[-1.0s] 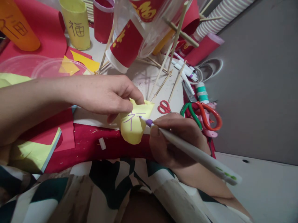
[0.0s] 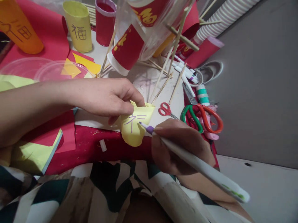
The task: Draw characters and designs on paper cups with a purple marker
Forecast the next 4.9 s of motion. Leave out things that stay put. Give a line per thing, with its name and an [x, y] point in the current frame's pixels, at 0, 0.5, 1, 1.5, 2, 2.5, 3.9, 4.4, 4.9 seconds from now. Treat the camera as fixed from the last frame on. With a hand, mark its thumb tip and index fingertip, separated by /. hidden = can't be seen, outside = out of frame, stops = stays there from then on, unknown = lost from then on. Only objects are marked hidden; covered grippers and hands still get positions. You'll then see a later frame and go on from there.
purple marker with white barrel: [191, 159] [184, 154] [186, 158] [191, 159] [184, 154] [197, 153] [185, 158] [193, 158] [190, 159]
left hand: [132, 112]/[142, 121] [133, 114]/[144, 121] [131, 114]/[146, 120] [132, 114]/[147, 119] [132, 114]/[144, 121] [133, 114]/[142, 118] [129, 108]/[139, 114] stops

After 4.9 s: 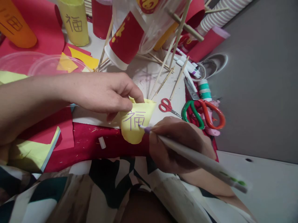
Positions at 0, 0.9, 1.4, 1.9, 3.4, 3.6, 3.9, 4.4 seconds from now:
yellow paper-covered cup: [136, 122] [136, 121] [135, 120] [141, 127] [130, 175] [129, 170] [150, 156] [148, 127]
purple marker with white barrel: [191, 156] [190, 156] [197, 152] [221, 116] hidden [234, 144] hidden [180, 115]
left hand: [126, 107]/[138, 111] [126, 107]/[139, 111] [128, 108]/[138, 114] [134, 116]/[142, 123] [140, 164]/[134, 165] [139, 165]/[127, 164] [137, 142]/[139, 135] [145, 122]/[145, 122]
right hand: [150, 135]/[151, 139] [150, 135]/[152, 142] [153, 134]/[155, 140] [202, 103]/[195, 82] unknown

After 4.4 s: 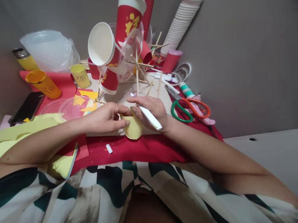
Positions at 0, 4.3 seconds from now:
yellow paper-covered cup: [133, 125] [142, 112]
left hand: [130, 123]/[133, 124] [126, 131]/[132, 134]

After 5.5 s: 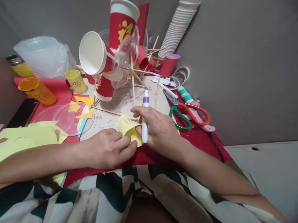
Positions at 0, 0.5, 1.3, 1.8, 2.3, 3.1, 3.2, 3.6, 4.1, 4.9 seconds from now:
yellow paper-covered cup: [129, 129] [129, 121] [121, 136] [119, 137] [121, 135] [119, 138] stops
purple marker with white barrel: [146, 116] [173, 109] [161, 137] [165, 138] [161, 138] [153, 150] [152, 150] [148, 149] [148, 150] [148, 155]
left hand: [128, 148]/[134, 145] [125, 126]/[126, 128] [118, 125]/[124, 128] [121, 123]/[117, 132] [117, 125]/[123, 133] [118, 130]/[116, 138] [118, 130]/[116, 138] [118, 130]/[117, 139] [118, 131]/[120, 140] [117, 131]/[122, 139]
right hand: [140, 123]/[130, 114] [145, 116]/[151, 92] [135, 133]/[134, 130] [138, 133]/[140, 131] [135, 136]/[135, 131] [129, 141]/[127, 142] [128, 141]/[127, 142] [127, 140]/[126, 141] [127, 140]/[127, 142] [127, 144]/[126, 146]

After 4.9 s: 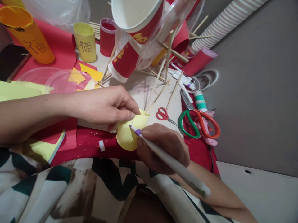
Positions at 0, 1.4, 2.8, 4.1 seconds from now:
purple marker with white barrel: [169, 160] [172, 164] [174, 169] [186, 163]
left hand: [130, 120]/[134, 132] [129, 119]/[136, 133] [130, 121]/[134, 134] [131, 125]/[125, 129]
right hand: [138, 138]/[141, 142] [138, 141]/[141, 144] [138, 146]/[140, 150] [146, 139]/[150, 139]

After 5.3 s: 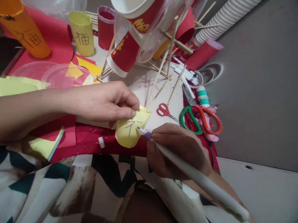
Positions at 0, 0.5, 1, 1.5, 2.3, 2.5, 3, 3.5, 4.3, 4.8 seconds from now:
purple marker with white barrel: hidden [181, 163] [188, 161] [187, 165] [186, 172] [178, 166] [189, 164] [195, 177] [192, 175] [182, 171]

